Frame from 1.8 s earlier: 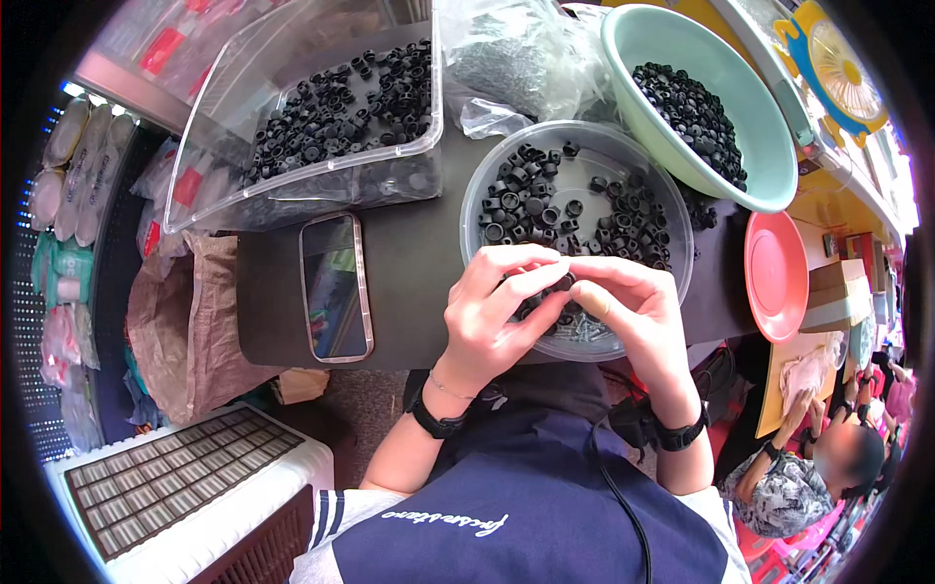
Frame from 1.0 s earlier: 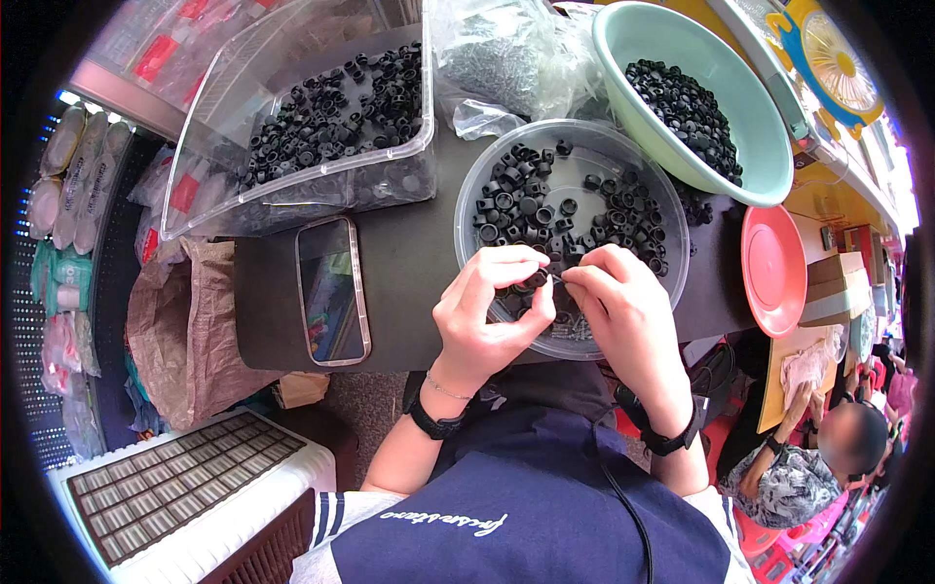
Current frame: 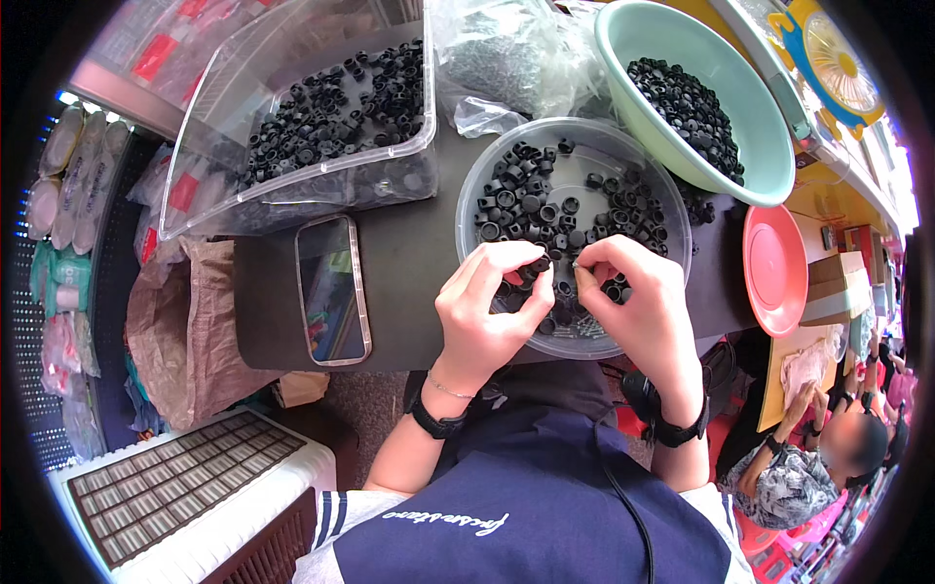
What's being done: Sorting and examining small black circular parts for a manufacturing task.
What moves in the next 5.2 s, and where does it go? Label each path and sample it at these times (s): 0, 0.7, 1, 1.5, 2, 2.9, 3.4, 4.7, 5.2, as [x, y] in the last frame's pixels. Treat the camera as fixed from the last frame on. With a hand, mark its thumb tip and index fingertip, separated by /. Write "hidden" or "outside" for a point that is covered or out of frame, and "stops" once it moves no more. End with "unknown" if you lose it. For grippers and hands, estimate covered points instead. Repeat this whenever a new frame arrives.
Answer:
small black plastic part: [538, 264] [553, 274] [560, 277] [564, 274] [577, 267] [560, 282] [562, 286] hidden hidden
left hand: [540, 268]/[530, 249] [545, 278]/[546, 259] [554, 283]/[552, 266] [550, 278]/[542, 261] [556, 281]/[553, 269] [556, 291]/[532, 279] [557, 295]/[539, 265] [520, 268]/[512, 252] [523, 266]/[516, 250]
right hand: [582, 280]/[587, 269] [569, 283]/[576, 268] [561, 289]/[569, 273] [569, 298]/[562, 263] [580, 295]/[580, 262] [565, 295]/[570, 274] [570, 289]/[572, 275] [665, 209]/[657, 173] [598, 251]/[591, 229]

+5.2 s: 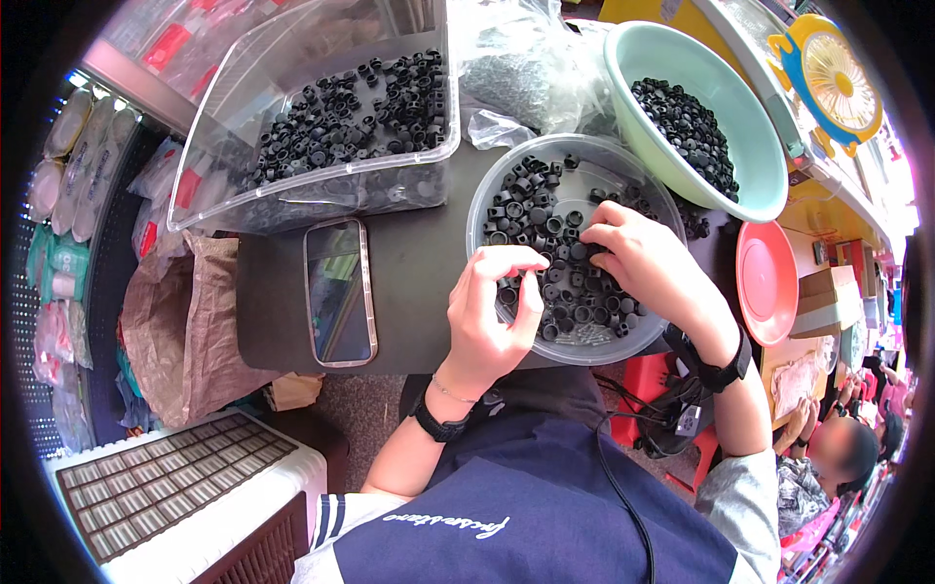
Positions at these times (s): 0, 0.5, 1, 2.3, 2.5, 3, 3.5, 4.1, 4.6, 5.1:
small black plastic part: [592, 250] [591, 281] [572, 302] [575, 305] [572, 307] [570, 305] [576, 297] stops
left hand: [530, 273]/[524, 258] [569, 303]/[582, 284] [573, 308]/[574, 291] [575, 308]/[571, 292] [573, 312]/[573, 293] [569, 308]/[570, 290] [571, 304]/[567, 286] [571, 305]/[573, 289] [571, 307]/[571, 292] [575, 309]/[563, 285]
right hand: [599, 262]/[592, 241] [581, 299]/[582, 283] [598, 348]/[592, 336] [593, 309]/[597, 289] [584, 309]/[587, 291] [576, 313]/[580, 299] [578, 310]/[590, 292] [577, 306]/[589, 291] [585, 310]/[600, 284] [585, 316]/[596, 293]

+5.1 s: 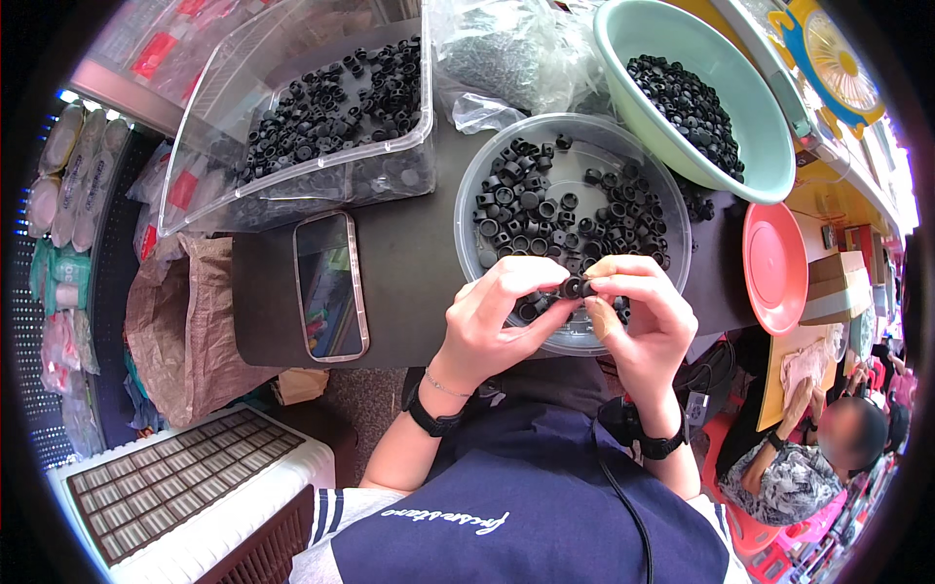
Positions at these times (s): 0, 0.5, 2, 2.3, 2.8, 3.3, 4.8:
small black plastic part: [576, 288] [574, 288] [718, 154] hidden hidden hidden hidden
small black plastic part: hidden hidden hidden hidden hidden [600, 221] [557, 292]
left hand: [571, 297]/[555, 273] [572, 300]/[553, 273] [530, 275]/[517, 257] [515, 263]/[506, 246] [516, 256]/[508, 241] [516, 255]/[510, 236] [571, 299]/[557, 276]
right hand: [581, 305]/[592, 281] [579, 303]/[589, 276] [716, 175]/[715, 149] [634, 208]/[629, 171] [570, 249]/[565, 225] [591, 239]/[591, 216] [594, 319]/[597, 310]

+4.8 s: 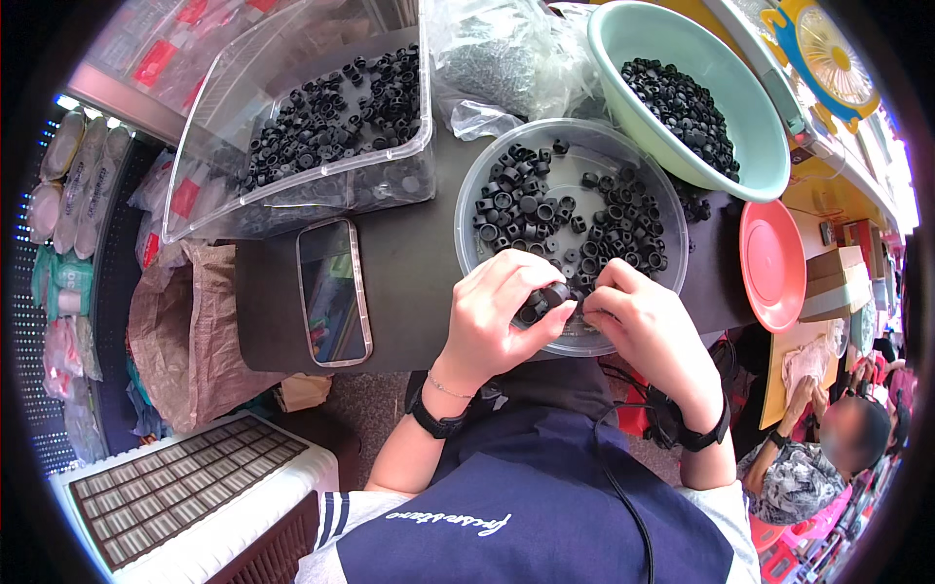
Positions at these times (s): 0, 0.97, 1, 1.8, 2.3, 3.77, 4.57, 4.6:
small black plastic part: [557, 293] [561, 295] [561, 295] [569, 290] [579, 279] [571, 284] stops
right hand: [594, 320]/[596, 311] [572, 303]/[574, 289] [572, 303]/[575, 288] [584, 297]/[588, 280] [579, 307]/[585, 285] [581, 304]/[589, 286] [583, 292]/[581, 274] [582, 294]/[581, 277]

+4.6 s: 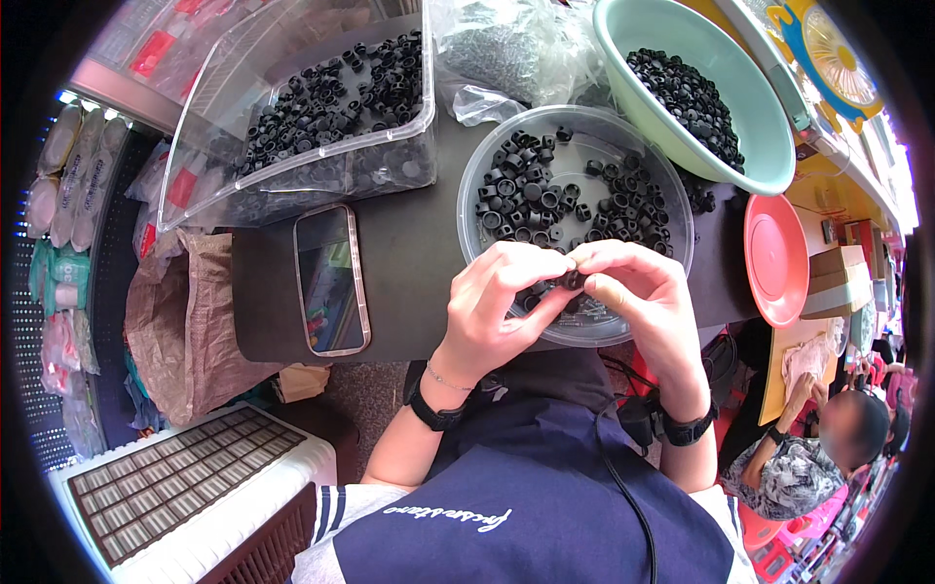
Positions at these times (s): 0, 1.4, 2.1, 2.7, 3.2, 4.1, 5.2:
small black plastic part: [573, 279] [562, 287] [750, 134] hidden hidden hidden hidden
small black plastic part: hidden hidden hidden hidden [638, 227] [566, 259] [568, 270]
left hand: [570, 286]/[558, 264] [575, 293]/[561, 274] [541, 260]/[536, 251] [541, 260]/[539, 253] [557, 267]/[551, 245] [561, 274]/[564, 261] [568, 278]/[558, 250]
right hand: [586, 283]/[584, 266] [568, 285]/[590, 280] [748, 158]/[751, 121] [653, 229]/[649, 213] [636, 240]/[637, 219] [621, 307]/[618, 293] [583, 287]/[592, 271]

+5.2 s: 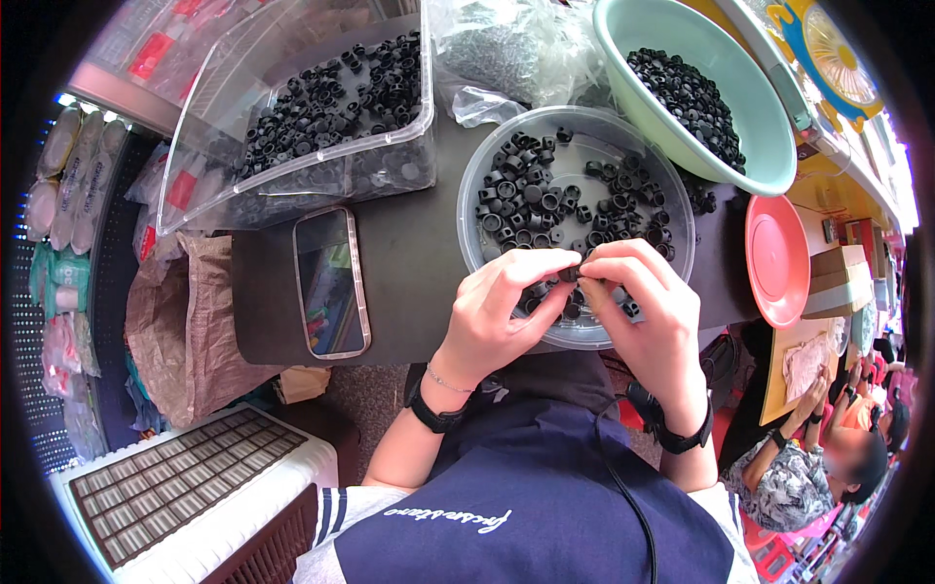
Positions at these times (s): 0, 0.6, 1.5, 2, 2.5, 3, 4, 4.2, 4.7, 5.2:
small black plastic part: [570, 273] [585, 269] [594, 263] [578, 269] [575, 278] [575, 287] [566, 295] [567, 296] [577, 290] [760, 148]
left hand: [569, 280]/[560, 253] [569, 282]/[567, 264] [563, 285]/[562, 268] [567, 282]/[545, 246] [566, 281]/[552, 261] [569, 296]/[559, 266] [567, 296]/[563, 273] [568, 297]/[561, 275] [569, 298]/[553, 272] [550, 285]/[544, 270]
right hand: [585, 290]/[594, 274] [586, 284]/[600, 272] [584, 287]/[600, 256] [585, 287]/[597, 266] [578, 296]/[587, 271] [583, 293]/[587, 284] [573, 297]/[600, 290] [575, 298]/[602, 290] [587, 293]/[582, 273] [745, 169]/[751, 136]

